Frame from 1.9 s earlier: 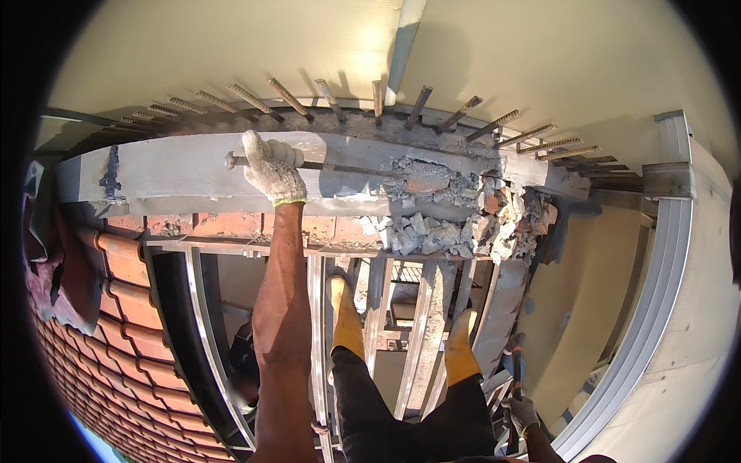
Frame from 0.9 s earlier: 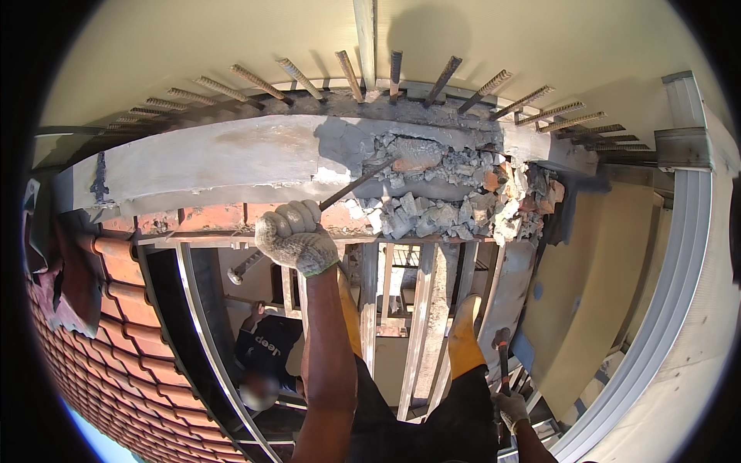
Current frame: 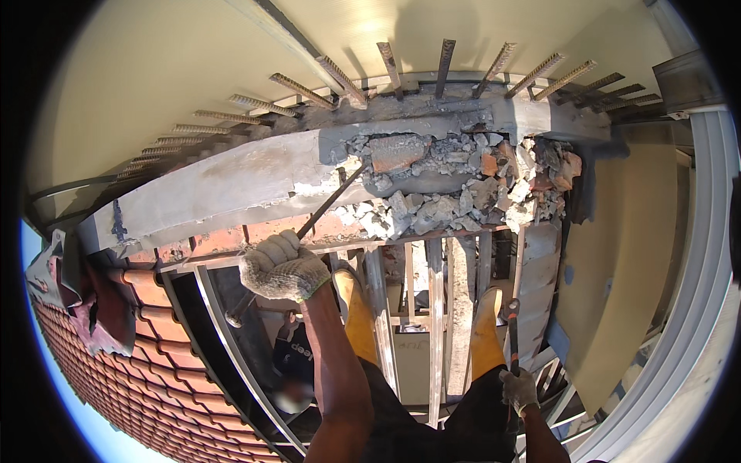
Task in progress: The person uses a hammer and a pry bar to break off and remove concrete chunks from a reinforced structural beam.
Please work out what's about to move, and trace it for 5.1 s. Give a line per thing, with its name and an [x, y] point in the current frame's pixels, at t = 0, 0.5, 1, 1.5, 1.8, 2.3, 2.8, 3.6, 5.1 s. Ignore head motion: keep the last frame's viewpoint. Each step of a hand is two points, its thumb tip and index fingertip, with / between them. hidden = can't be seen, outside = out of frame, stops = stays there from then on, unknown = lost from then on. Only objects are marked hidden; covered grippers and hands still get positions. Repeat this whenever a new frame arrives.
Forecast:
long steel pry bar: [303, 231] [352, 308] [372, 309] [386, 301] [379, 302] [385, 306] [382, 305] [377, 309] [385, 317]
hammer with black and orange handle: [514, 353] [394, 312] [382, 312] [394, 309] [389, 308] [393, 305] [391, 307] [382, 306] [382, 310]
orange brick chunk with mortar: [398, 152] [398, 152] [394, 156] [391, 166] [435, 174] [564, 163] stops
left hand: [250, 258]/[270, 272] [358, 303]/[373, 284] [390, 301]/[391, 299] [401, 294]/[400, 292] [397, 292]/[397, 292] [399, 287]/[398, 288] [396, 288]/[397, 291] [386, 288]/[388, 288] [384, 289]/[385, 289]
right hand: [503, 374]/[505, 381] [409, 342]/[424, 337] [388, 174]/[384, 133] [395, 174]/[388, 148] [433, 196]/[437, 153] [542, 166]/[563, 152] [400, 168]/[397, 152] [475, 176]/[474, 163] [495, 217]/[488, 224]

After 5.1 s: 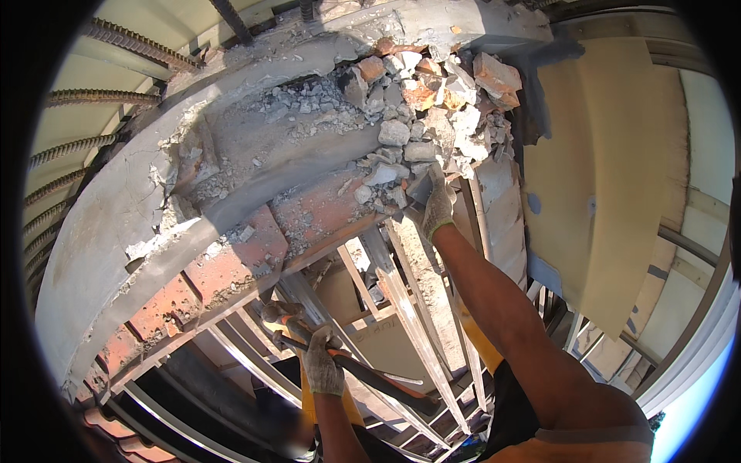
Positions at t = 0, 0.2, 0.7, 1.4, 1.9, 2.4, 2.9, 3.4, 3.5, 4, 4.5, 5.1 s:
long steel pry bar: [347, 363] [349, 360] [353, 361] [356, 352] [344, 359] [336, 355] [337, 363] [342, 362] [344, 361] [335, 360] [327, 358] [346, 356]
hammer with black and orange handle: [338, 355] [341, 357] [342, 359] [352, 348] [345, 352] [345, 348] [341, 353] [350, 352] [352, 353] [347, 354] [347, 356] [357, 351]
flat gray cement fragment: [421, 188] [431, 161] [457, 112] [437, 101] stops
left hand: [326, 327]/[328, 325] [324, 328]/[327, 326] [326, 329]/[331, 324] [346, 324]/[348, 320] [343, 330]/[345, 326] [346, 330]/[345, 327] [336, 334]/[340, 329] [338, 332]/[343, 327] [340, 332]/[344, 327] [338, 333]/[338, 330] [327, 336]/[333, 331] [337, 330]/[343, 327]
right hand: [439, 167]/[430, 179] [442, 137]/[430, 145] [462, 100]/[453, 104] [410, 199]/[397, 201] [431, 176]/[403, 168] [369, 186]/[388, 156] [340, 164]/[315, 143] [344, 147]/[344, 131] [342, 147]/[343, 129] [355, 140]/[359, 130] [378, 108]/[382, 95] [374, 103]/[375, 83]

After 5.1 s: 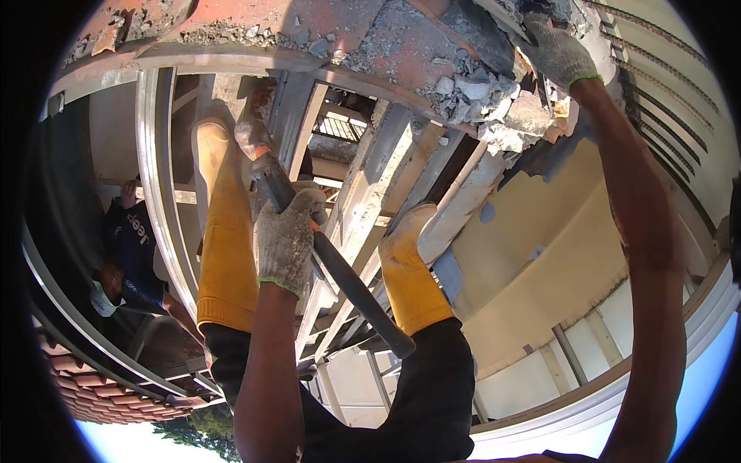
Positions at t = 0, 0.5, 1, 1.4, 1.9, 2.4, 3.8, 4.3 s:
long steel pry bar: [295, 231] [290, 226] [293, 229] [290, 232] [288, 228] [290, 235] [440, 310] [566, 118]
hammer with black and orange handle: [315, 231] [311, 229] [314, 230] [311, 229] [313, 233] [316, 239] [462, 240] [476, 272]
left hand: [309, 191]/[314, 191] [305, 188]/[315, 190] [311, 190]/[316, 191] [298, 189]/[309, 193] [304, 194]/[312, 189] [306, 200]/[311, 196] [492, 329]/[480, 315] [579, 185]/[578, 174]
right hand: [523, 39]/[533, 31] [545, 47]/[552, 46] [487, 48]/[513, 45] [482, 46]/[494, 15] [511, 39]/[506, 19] [469, 73]/[491, 40] [441, 267]/[445, 260] [458, 282]/[456, 281]

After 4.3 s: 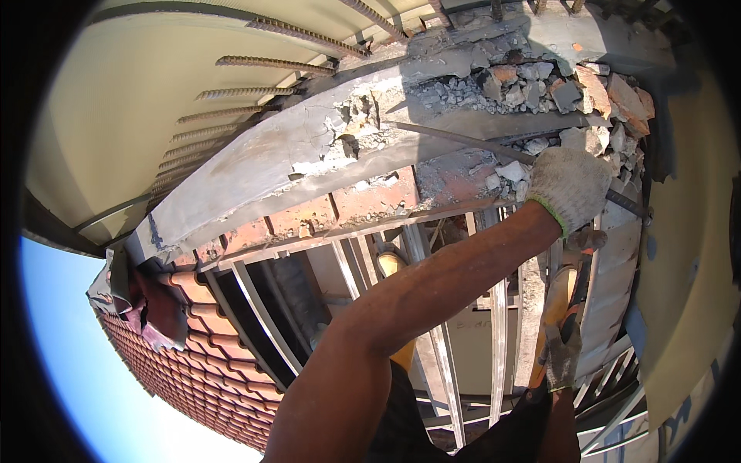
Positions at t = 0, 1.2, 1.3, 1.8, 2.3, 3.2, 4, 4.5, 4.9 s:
long steel pry bar: [521, 156] [513, 122] [514, 120] [503, 119] [498, 117] [492, 120] [482, 131] [483, 144] [480, 143]
hammer with black and orange handle: [572, 315] [646, 222] [612, 203] [608, 209] [611, 204] [628, 211] [611, 236] [601, 255] [635, 143]
left hand: [584, 193]/[580, 182] [563, 132]/[548, 126] [561, 130]/[546, 124] [556, 128]/[547, 123] [547, 128]/[544, 126] [547, 131]/[542, 127] [543, 144]/[530, 139] [531, 166]/[532, 147] [534, 160]/[532, 151]
right hand: [550, 327]/[554, 328] [624, 218]/[627, 217] [595, 215]/[600, 213] [599, 229]/[610, 221] [606, 221]/[610, 213] [610, 218]/[615, 214] [592, 254]/[599, 253] [582, 271]/[592, 267] [621, 167]/[634, 150]

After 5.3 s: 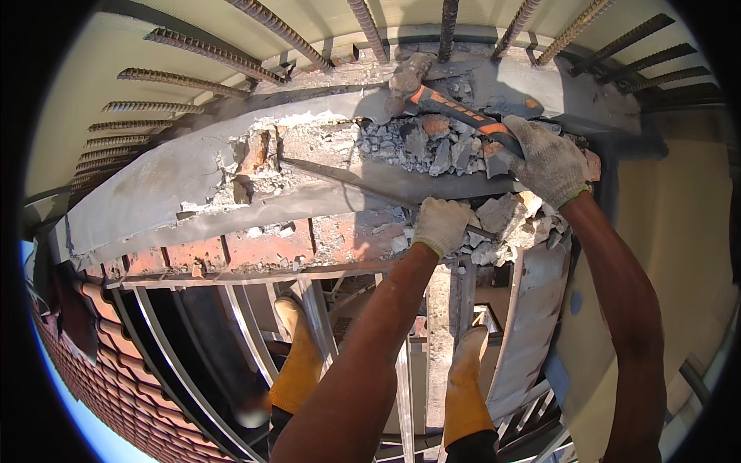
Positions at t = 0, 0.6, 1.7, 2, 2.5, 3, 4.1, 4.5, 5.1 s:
long steel pry bar: [391, 197] [398, 191] [403, 193] [392, 216] [359, 213] [362, 242] [354, 250] [355, 238] [351, 227]
hammer with black and orange handle: [492, 128] [471, 110] [474, 131] stops
left hand: [455, 226]/[457, 216] [464, 227]/[465, 216] [308, 154]/[282, 120] [283, 135]/[275, 111] [284, 121]/[283, 100] [286, 125]/[276, 107] [286, 127]/[273, 105] [310, 124]/[307, 115] [290, 129]/[295, 113]
right hand: [506, 157]/[513, 127] [466, 124]/[483, 107] [461, 224]/[472, 212] [448, 298]/[442, 276] [407, 290]/[417, 290] [422, 332]/[417, 323] [427, 319]/[432, 316] [415, 299]/[435, 299] [425, 279]/[442, 275]

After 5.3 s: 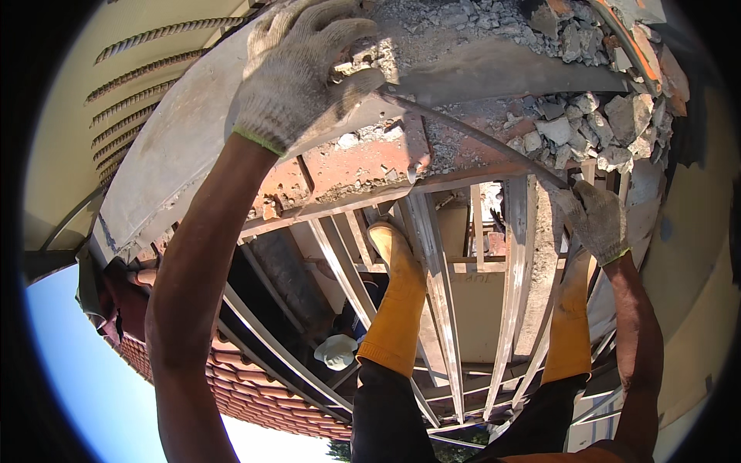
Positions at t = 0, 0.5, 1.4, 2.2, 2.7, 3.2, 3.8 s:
long steel pry bar: [492, 141] [580, 263] [591, 288] [421, 234] [415, 215] [418, 218] [454, 181]
jagged pale concrete chunk: [338, 79] [300, 88] hidden hidden hidden hidden hidden
left hand: [359, 75]/[364, 27] [294, 116]/[307, 93] [678, 75]/[647, 44] [404, 204]/[434, 216] [397, 187]/[435, 208] [402, 186]/[442, 202] [433, 158]/[466, 168]
right hand: [560, 200]/[575, 199] [583, 331]/[587, 340] [579, 359]/[577, 362] [485, 355]/[475, 357] [464, 342]/[467, 326] [465, 364]/[471, 341] [524, 277]/[522, 261]

